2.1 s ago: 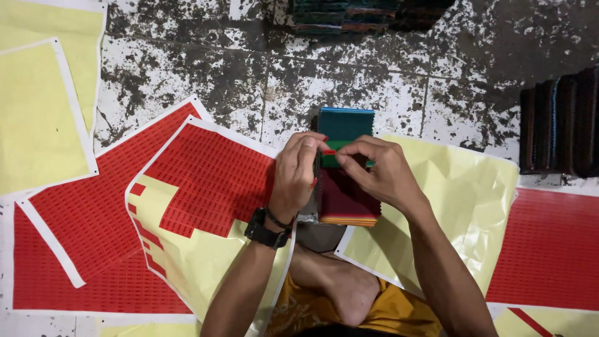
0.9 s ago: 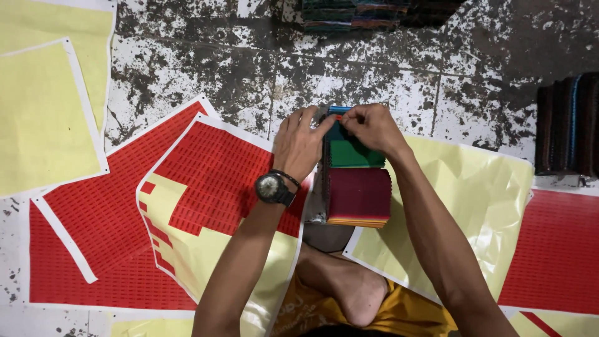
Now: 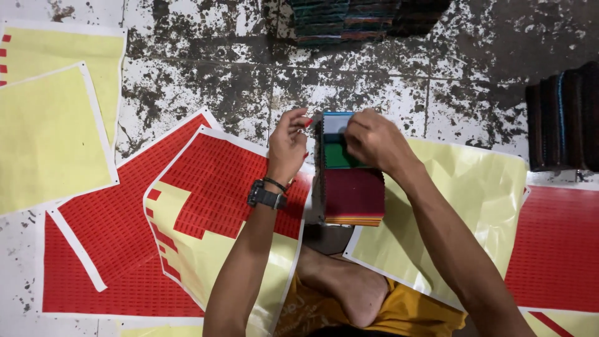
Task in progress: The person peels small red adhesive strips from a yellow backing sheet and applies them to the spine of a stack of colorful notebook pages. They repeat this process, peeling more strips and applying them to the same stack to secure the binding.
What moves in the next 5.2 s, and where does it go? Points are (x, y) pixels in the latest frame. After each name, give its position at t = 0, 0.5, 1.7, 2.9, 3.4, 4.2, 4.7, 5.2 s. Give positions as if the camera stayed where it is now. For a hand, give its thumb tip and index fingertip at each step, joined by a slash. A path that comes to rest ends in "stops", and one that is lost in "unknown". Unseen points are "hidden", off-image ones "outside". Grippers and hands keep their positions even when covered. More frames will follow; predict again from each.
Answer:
small red sticker: (308, 123) (330, 136) (333, 122) hidden hidden hidden hidden hidden
small red sticker: hidden hidden hidden (330, 136) (330, 123) hidden hidden hidden
small red sticker: hidden hidden hidden hidden hidden (308, 129) (331, 137) (331, 125)
small red sticker: hidden hidden hidden (316, 153) (310, 150) (300, 145) (315, 150) hidden
left hand: (298, 139)/(305, 110) (313, 143)/(331, 116) (306, 135)/(320, 114) (316, 139)/(327, 115) (310, 136)/(324, 128) (297, 131)/(301, 106) (316, 131)/(324, 110) (309, 136)/(322, 127)
right hand: (349, 139)/(351, 141) (339, 139)/(336, 137) (348, 119)/(353, 125) (340, 141)/(337, 138) (336, 129)/(335, 131) (350, 156)/(349, 155) (341, 139)/(338, 137) (337, 127)/(336, 128)

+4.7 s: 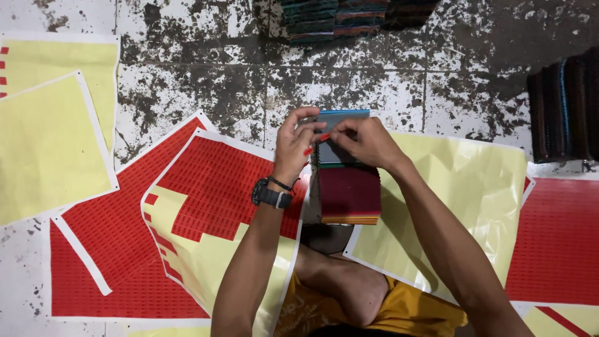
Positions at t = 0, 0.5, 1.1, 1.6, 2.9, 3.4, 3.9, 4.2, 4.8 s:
small red sticker: (324, 137) (324, 124) hidden hidden hidden hidden hidden hidden hidden
small red sticker: (308, 151) hidden hidden hidden (325, 145) (323, 148) stops
left hand: (308, 131)/(316, 110) (302, 137)/(314, 127) (311, 134)/(322, 126) (301, 136)/(308, 118) (313, 129)/(320, 132) (318, 145)/(323, 145) (317, 137)/(320, 144) (322, 145)/(324, 147) (319, 146)/(323, 147)
right hand: (334, 138)/(331, 137) (331, 126)/(329, 127) (342, 125)/(339, 110) (344, 130)/(344, 131) (333, 145)/(332, 148) stops

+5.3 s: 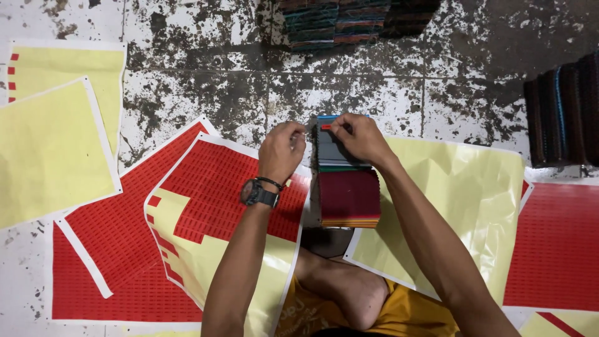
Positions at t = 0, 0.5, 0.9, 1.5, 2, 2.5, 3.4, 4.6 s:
small red sticker: hidden hidden hidden hidden (306, 144) (334, 142) hidden hidden
left hand: (302, 138)/(303, 133) (310, 138)/(320, 131) (311, 136)/(326, 128) (297, 134)/(304, 118) (306, 101)/(325, 93) (333, 103)/(342, 99) (313, 136)/(326, 128) (316, 135)/(328, 127)
right hand: (332, 129)/(331, 129) (333, 129)/(331, 132) (342, 129)/(339, 121) (338, 127)/(344, 125) (332, 144)/(328, 136) (339, 143)/(336, 144) (333, 129)/(332, 131) (353, 160)/(351, 159)

